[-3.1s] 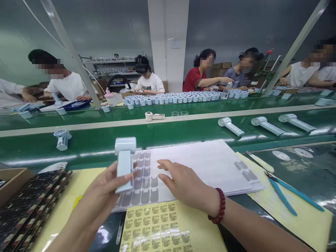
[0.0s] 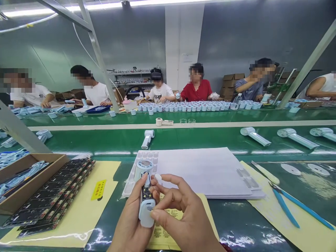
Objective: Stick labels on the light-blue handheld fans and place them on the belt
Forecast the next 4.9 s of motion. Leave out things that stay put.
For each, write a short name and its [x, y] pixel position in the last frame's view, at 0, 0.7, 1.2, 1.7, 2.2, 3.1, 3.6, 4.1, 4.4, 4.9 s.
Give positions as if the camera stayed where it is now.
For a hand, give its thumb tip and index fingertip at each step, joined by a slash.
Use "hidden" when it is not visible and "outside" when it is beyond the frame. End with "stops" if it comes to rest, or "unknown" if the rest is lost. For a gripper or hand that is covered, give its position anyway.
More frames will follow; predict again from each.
light-blue handheld fan: [145, 190] [142, 191] [144, 190] [146, 194] [150, 201] [153, 198] [152, 186] [151, 178] [143, 163] [142, 140]
grey sticker label: [148, 216] [145, 209] [148, 206] hidden hidden hidden hidden hidden hidden hidden
left hand: [150, 177]/[150, 174] [146, 177]/[147, 175] [147, 180]/[149, 178] [154, 192]/[155, 188] [161, 199]/[160, 192] [161, 190]/[161, 187] [148, 179]/[149, 170] [159, 186]/[155, 169] [151, 175]/[148, 161] [143, 138]/[143, 139]
right hand: [149, 215]/[156, 182] [148, 210]/[153, 178] [145, 211]/[160, 170] [184, 194]/[183, 193] [188, 217]/[190, 224] [180, 210]/[185, 217] [155, 206]/[160, 209] [156, 196]/[161, 199] [165, 171]/[161, 170] [171, 185]/[157, 177]

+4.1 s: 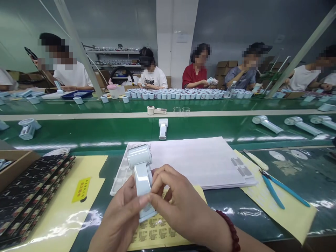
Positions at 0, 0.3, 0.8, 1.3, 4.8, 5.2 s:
light-blue handheld fan: [142, 180] [134, 157] [132, 129] [134, 124] [161, 123] [161, 123]
light-blue handheld fan: [28, 128] [28, 128] [28, 128] [28, 128] [113, 125] [137, 150]
left hand: [152, 187]/[147, 165] [143, 174]/[139, 156] [132, 130]/[133, 130] [132, 124]/[129, 123] [116, 132]/[113, 132] [133, 156]/[142, 154]
right hand: [148, 197]/[155, 202] [159, 167]/[154, 166] [165, 180]/[150, 172] [166, 181]/[152, 170] [168, 166]/[167, 155] [164, 168]/[166, 150]

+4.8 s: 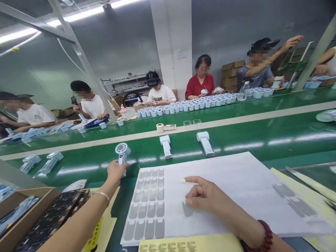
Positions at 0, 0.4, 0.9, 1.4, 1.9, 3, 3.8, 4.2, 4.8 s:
light-blue handheld fan: [122, 155] [140, 209] [147, 238] [147, 251] [146, 246] outside [152, 243] [149, 231] [135, 194]
grey sticker label: [187, 209] [183, 216] outside outside outside hidden hidden hidden hidden
left hand: [128, 157]/[126, 157] [142, 194]/[153, 188] [154, 205]/[158, 201] [156, 206]/[156, 205] [155, 205]/[154, 208] outside/[176, 235] [149, 219]/[154, 204] [145, 213]/[149, 201] [149, 208]/[147, 185]
right hand: [186, 201]/[184, 182] [181, 209]/[181, 180] outside/[171, 210] outside/[166, 208] outside/[165, 207] outside outside outside [168, 184]/[164, 180]

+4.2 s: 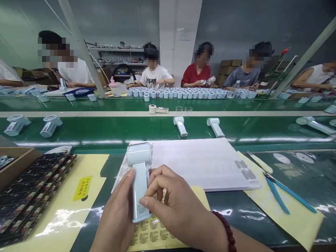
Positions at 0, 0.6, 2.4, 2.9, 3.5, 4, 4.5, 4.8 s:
light-blue handheld fan: [140, 178] [130, 153] [135, 127] stops
light-blue handheld fan: [50, 125] [50, 125] [77, 115] [117, 148] [138, 185] [135, 191] [133, 190] [138, 196]
grey sticker label: hidden hidden [149, 147] [156, 137] [147, 215] [139, 213] [137, 211] [137, 225]
left hand: [136, 169]/[138, 165] [140, 165]/[138, 151] [76, 115]/[78, 113] [119, 148]/[131, 144] [141, 168]/[142, 166] [141, 171]/[140, 172] [141, 171]/[139, 172] [141, 178]/[146, 174]
right hand: [143, 204]/[148, 207] [157, 151]/[154, 149] [151, 144]/[152, 134] [158, 133]/[161, 124] [151, 210]/[158, 173] [143, 210]/[150, 175] [141, 211]/[147, 177] [139, 219]/[157, 163]

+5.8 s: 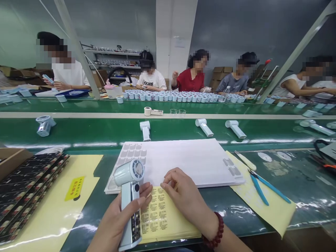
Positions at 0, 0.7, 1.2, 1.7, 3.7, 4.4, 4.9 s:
light-blue handheld fan: [130, 200] [130, 198] [133, 190] [132, 183] hidden hidden hidden
light-blue handheld fan: [45, 125] [45, 125] [45, 125] [45, 125] hidden [117, 151] [127, 182]
grey sticker label: hidden hidden hidden hidden [144, 156] [149, 153] [132, 204]
left hand: [148, 194]/[144, 186] [148, 196]/[143, 182] [133, 177]/[135, 171] [129, 173]/[134, 165] unknown
right hand: [164, 185]/[164, 189] [165, 188]/[165, 191] [141, 204]/[146, 209] [137, 203]/[140, 207] [146, 154]/[145, 142] [148, 147]/[150, 134] [131, 199]/[141, 174]

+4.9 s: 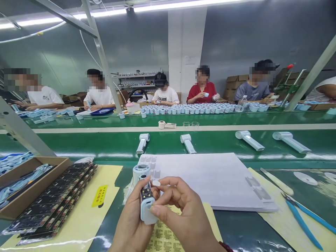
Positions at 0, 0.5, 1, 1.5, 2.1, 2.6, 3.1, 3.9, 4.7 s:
light-blue handheld fan: [145, 193] [143, 196] [142, 196] [146, 202] [146, 216] [150, 210] [150, 195] [150, 188] [148, 139]
grey sticker label: [150, 215] [146, 215] [145, 214] [145, 227] hidden hidden hidden hidden hidden
left hand: [152, 177]/[147, 180] [149, 179]/[148, 183] [146, 181]/[146, 183] [154, 186]/[154, 185] [161, 217]/[160, 202] [164, 207]/[159, 193] [146, 184]/[150, 179] [163, 210]/[155, 178] [148, 134]/[148, 136]
right hand: [149, 209]/[158, 186] [148, 212]/[154, 190] [147, 211]/[152, 190] [146, 223]/[160, 176] [181, 209]/[183, 215] [175, 204]/[177, 211] [154, 217]/[158, 222] [154, 200]/[162, 208] [185, 164]/[182, 158]

